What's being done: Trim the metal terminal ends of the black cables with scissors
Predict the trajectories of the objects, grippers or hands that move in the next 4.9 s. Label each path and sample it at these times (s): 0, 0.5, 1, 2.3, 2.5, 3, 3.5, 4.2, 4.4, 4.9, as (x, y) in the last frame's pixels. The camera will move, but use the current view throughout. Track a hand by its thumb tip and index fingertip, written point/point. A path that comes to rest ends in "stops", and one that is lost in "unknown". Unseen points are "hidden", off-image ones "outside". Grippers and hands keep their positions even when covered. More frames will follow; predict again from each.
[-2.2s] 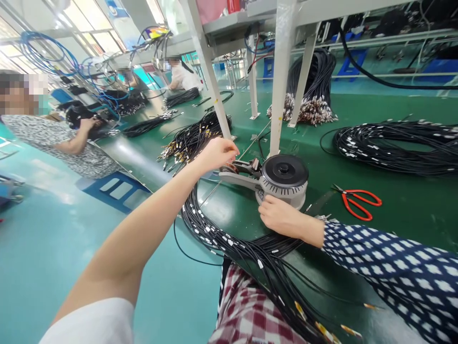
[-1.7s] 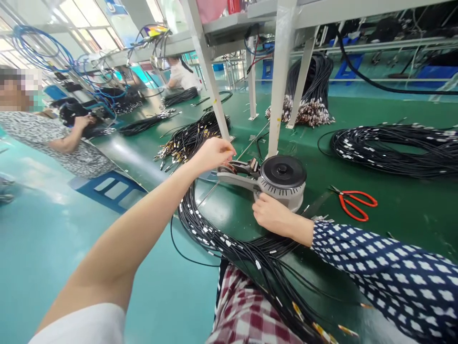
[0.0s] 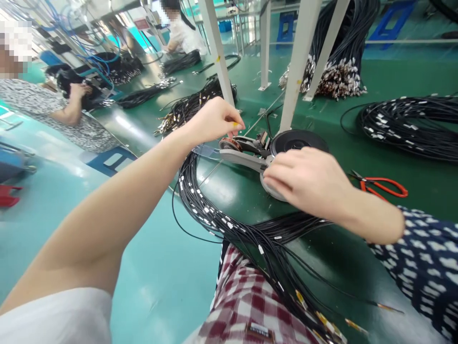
yellow tape strip: (235, 126) (243, 126) (253, 130) (253, 140) (253, 140) (255, 143) (255, 147) (256, 154) stops
left hand: (240, 129)/(243, 132) (239, 131)/(240, 137) (251, 137)/(244, 139) (246, 145)/(246, 143) (248, 145)/(245, 144) (253, 147)/(248, 145) (255, 190)/(254, 193) (272, 199)/(271, 201) stops
right hand: (267, 177)/(272, 180) (236, 139)/(249, 130) (258, 126)/(258, 130) (263, 137)/(272, 142) (266, 136)/(271, 139) (268, 140)/(270, 139) unknown

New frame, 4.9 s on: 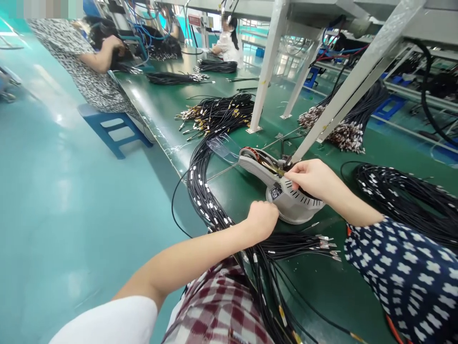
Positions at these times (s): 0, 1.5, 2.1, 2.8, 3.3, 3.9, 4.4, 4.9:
yellow tape strip: (278, 172) (286, 170) (286, 169) (289, 167) (290, 167) (284, 166) stops
left hand: (270, 217)/(272, 217) (274, 166)/(277, 168) (273, 165)/(276, 167) (276, 164)/(279, 166) (276, 164)/(277, 166) (270, 159)/(273, 159) (270, 217)/(269, 217) (270, 218)/(270, 220)
right hand: (289, 177)/(291, 186) (296, 173)/(303, 179) (295, 171)/(298, 176) (296, 169)/(300, 173) (297, 170)/(302, 173) stops

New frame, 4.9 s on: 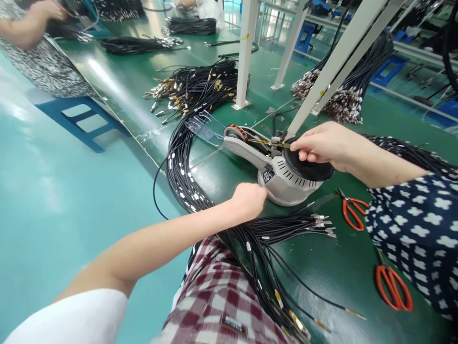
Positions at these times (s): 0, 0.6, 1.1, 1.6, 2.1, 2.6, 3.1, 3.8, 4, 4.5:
right hand: (289, 148)/(297, 150) (293, 148)/(296, 152) (292, 149)/(297, 155) (288, 155)/(292, 161) stops

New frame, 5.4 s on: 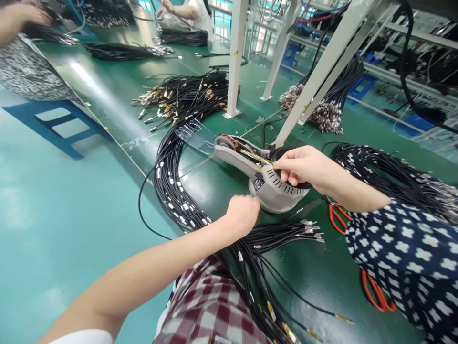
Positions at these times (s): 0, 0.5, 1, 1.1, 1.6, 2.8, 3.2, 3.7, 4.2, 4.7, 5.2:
yellow tape strip: (260, 159) (260, 158) (264, 155) (264, 158) (264, 160) (272, 152) (273, 151) (271, 151) (270, 152) (269, 151) (260, 150)
left hand: (249, 208)/(252, 209) (255, 190)/(245, 195) (252, 151)/(254, 149) (250, 152)/(251, 153) (245, 155)/(249, 157) (252, 149)/(255, 152) (250, 150)/(255, 150) (250, 151)/(255, 152) (251, 151)/(255, 153) (251, 151)/(256, 151) (251, 139)/(254, 141)
right hand: (275, 167)/(281, 174) (272, 165)/(281, 171) (272, 162)/(280, 167) (270, 164)/(279, 168) (273, 164)/(278, 168) (280, 155)/(286, 159) (281, 155)/(285, 160) (280, 156)/(286, 161) (277, 156)/(284, 161) (281, 160)/(292, 158) (289, 161)/(279, 155)

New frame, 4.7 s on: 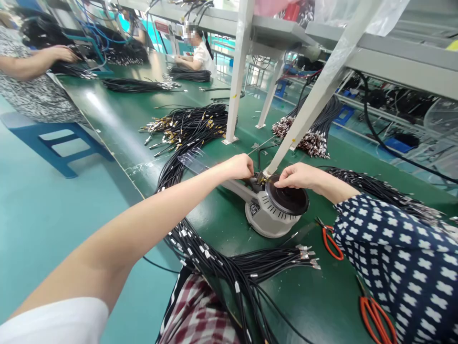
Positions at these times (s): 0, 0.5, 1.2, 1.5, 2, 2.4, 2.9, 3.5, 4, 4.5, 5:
left hand: (248, 178)/(252, 178) (247, 168)/(250, 169) (251, 232)/(246, 234) (252, 234)/(250, 237) (251, 231)/(248, 235) (256, 239)/(254, 242) (253, 239)/(251, 242) (248, 234)/(247, 238) (252, 239)/(251, 242) stops
right hand: (274, 187)/(284, 185) (281, 190)/(272, 183) (280, 196)/(273, 186) (280, 195)/(273, 186) (280, 197)/(275, 184) (320, 225)/(313, 219) (304, 230)/(301, 228) (300, 230)/(297, 229) stops

